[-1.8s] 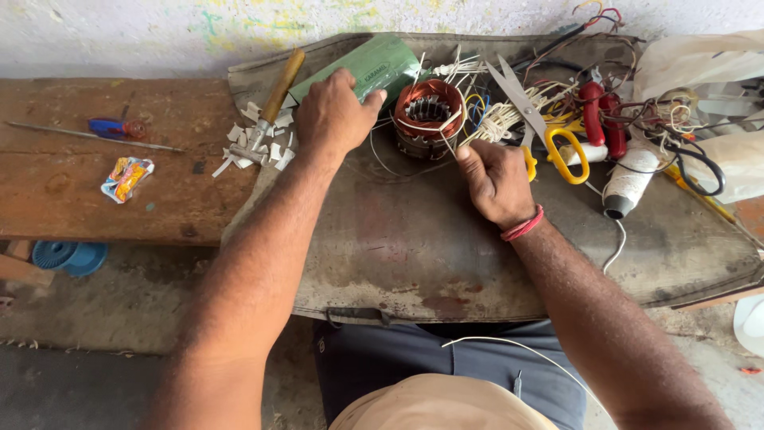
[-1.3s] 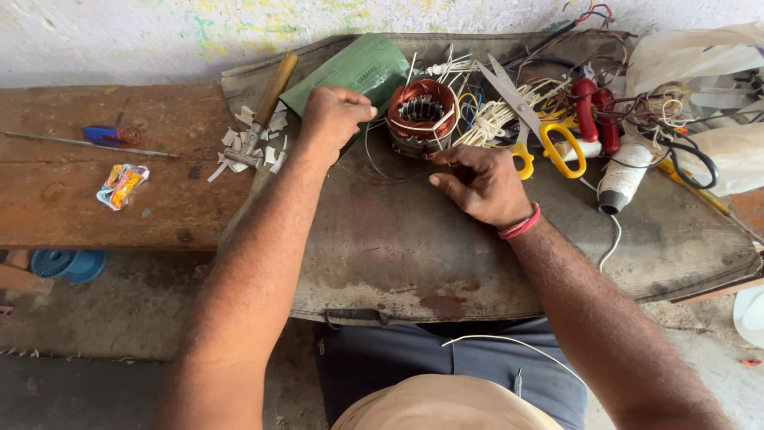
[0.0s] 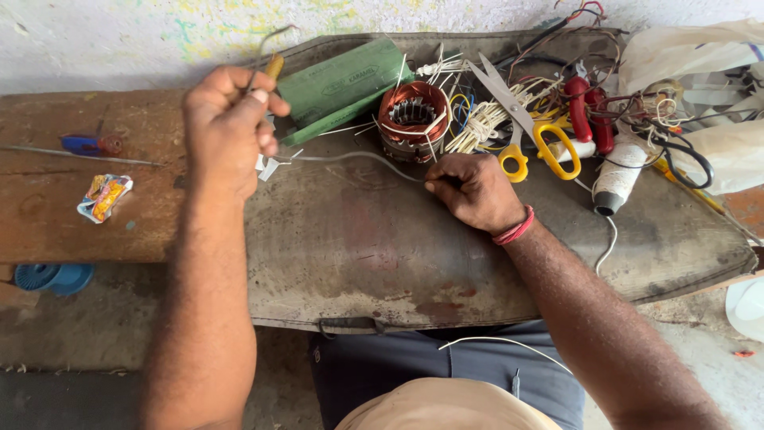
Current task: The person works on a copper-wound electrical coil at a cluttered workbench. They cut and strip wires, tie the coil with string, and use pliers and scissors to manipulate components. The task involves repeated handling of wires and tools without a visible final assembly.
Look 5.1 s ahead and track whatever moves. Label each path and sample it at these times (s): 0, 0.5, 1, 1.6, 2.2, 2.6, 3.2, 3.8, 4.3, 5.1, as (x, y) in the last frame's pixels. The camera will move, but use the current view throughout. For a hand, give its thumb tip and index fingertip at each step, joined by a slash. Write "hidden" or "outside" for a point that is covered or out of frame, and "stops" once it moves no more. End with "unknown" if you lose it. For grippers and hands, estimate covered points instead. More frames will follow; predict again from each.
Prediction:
thin gray lead wire: (313, 158) (366, 124) (369, 111) (399, 88) (388, 67) (371, 52) (401, 67) (374, 53) (395, 77) (402, 80)
left hand: (265, 86)/(272, 80) (359, 94)/(355, 102) (361, 102)/(360, 107) (402, 98)/(390, 87) (377, 67)/(375, 68) (364, 62)/(358, 56) (406, 85)/(391, 49) (376, 66)/(378, 53) (383, 70)/(381, 57) (399, 86)/(394, 83)
right hand: (430, 186)/(432, 181) (430, 184)/(433, 176) (401, 123)/(410, 87) (410, 88)/(407, 76) (443, 47)/(444, 39) (380, 55)/(393, 39) (410, 74)/(416, 71) (439, 28)/(446, 16) (413, 69)/(413, 57) (417, 77)/(416, 70)

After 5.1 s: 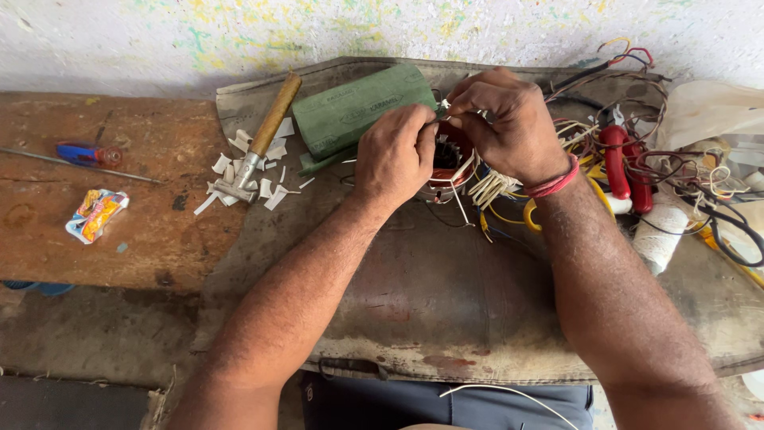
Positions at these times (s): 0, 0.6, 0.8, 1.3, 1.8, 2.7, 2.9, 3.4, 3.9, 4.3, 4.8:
right hand: (456, 121)/(458, 115) (447, 115)/(447, 112) (446, 112)/(450, 111) (451, 125)/(456, 125) (451, 142)/(453, 134) (451, 112)/(456, 107) (450, 127)/(455, 123) (448, 123)/(455, 118) (449, 133)/(453, 130) (447, 127)/(452, 124) (451, 140)/(455, 135)

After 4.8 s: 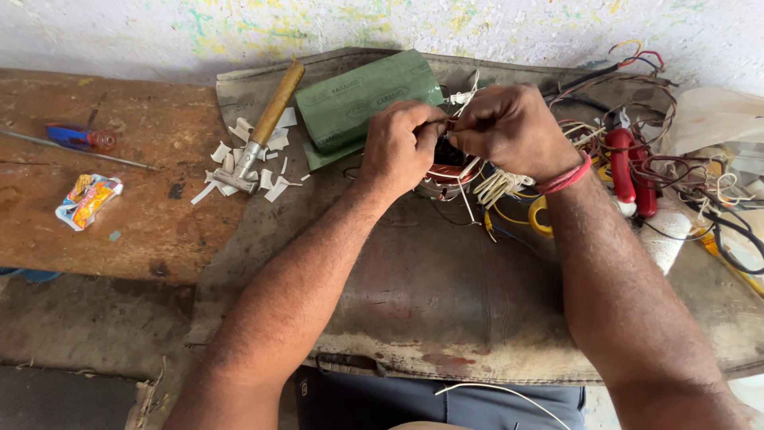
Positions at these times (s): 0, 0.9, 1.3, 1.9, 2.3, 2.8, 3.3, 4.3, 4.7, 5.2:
right hand: (459, 137)/(463, 133) (453, 139)/(456, 133) (459, 108)/(463, 108) (455, 133)/(459, 129) (458, 107)/(462, 103) (459, 113)/(463, 112) (455, 118)/(457, 114) (453, 124)/(459, 120) (457, 125)/(457, 105) (461, 112)/(464, 123)

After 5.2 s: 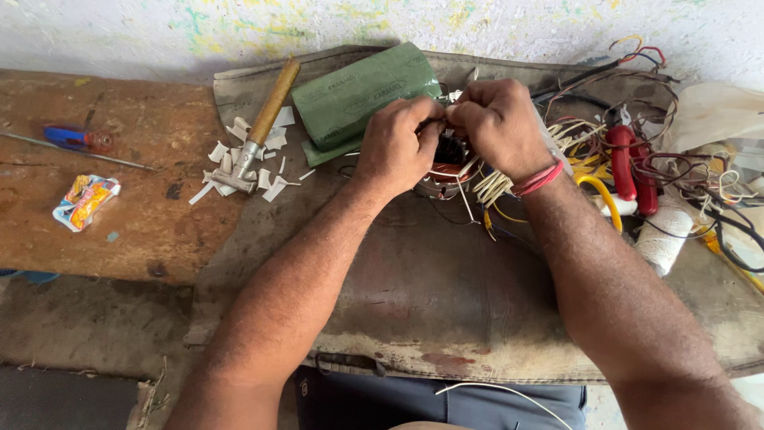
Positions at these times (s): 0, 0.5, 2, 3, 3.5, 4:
right hand: (457, 108)/(461, 119) (457, 121)/(448, 107) (449, 122)/(452, 114) (462, 105)/(466, 91) (453, 106)/(460, 122) (459, 117)/(454, 101)

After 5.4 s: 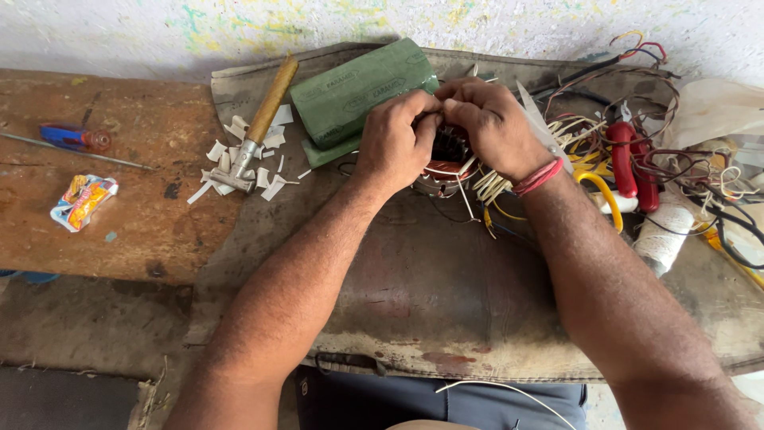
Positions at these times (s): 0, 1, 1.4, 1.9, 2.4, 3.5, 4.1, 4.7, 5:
right hand: (449, 103)/(447, 115) (461, 101)/(467, 72) (450, 103)/(454, 90) (452, 103)/(451, 91) (449, 100)/(457, 85) (455, 112)/(459, 99) (450, 110)/(456, 92) stops

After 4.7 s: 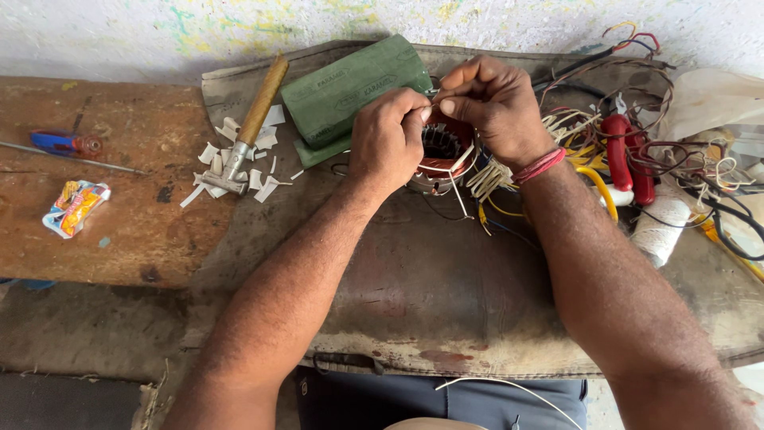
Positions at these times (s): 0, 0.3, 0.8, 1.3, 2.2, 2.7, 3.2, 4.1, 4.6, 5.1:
yellow-handled scissors: (580, 174) (580, 174) (580, 174) (580, 174) (558, 163) (634, 111) (601, 143) (641, 163) stops
thin gray lead wire: (432, 104) (432, 106) (429, 104) (425, 110) (390, 126) stops
bundle of cream string: (491, 177) (491, 177) (491, 177) (491, 177) (491, 177) (491, 177) (491, 177) (679, 84) (585, 149) (585, 149)
blue wire: hidden hidden hidden hidden (537, 177) (537, 177) (537, 177) (669, 44) (621, 141) (684, 182)
yellow wire: (501, 210) (501, 210) (501, 210) (501, 210) (501, 210) (501, 210) (501, 210) outside (568, 143) (571, 194)
left hand: (423, 105)/(424, 110) (424, 107)/(424, 109) (422, 109)/(422, 108) (413, 111)/(412, 109) (395, 76)/(381, 73) (362, 60)/(353, 73) (363, 61)/(356, 78) (365, 65)/(356, 84) (465, 97)/(473, 93) (541, 168)/(552, 147)
right hand: (446, 104)/(448, 89) (442, 107)/(447, 87) (435, 105)/(447, 93) (435, 108)/(438, 92) (534, 178)/(575, 144) (617, 112)/(645, 100) (584, 114)/(597, 83) (693, 89)/(696, 89) (637, 151)/(653, 145) outside

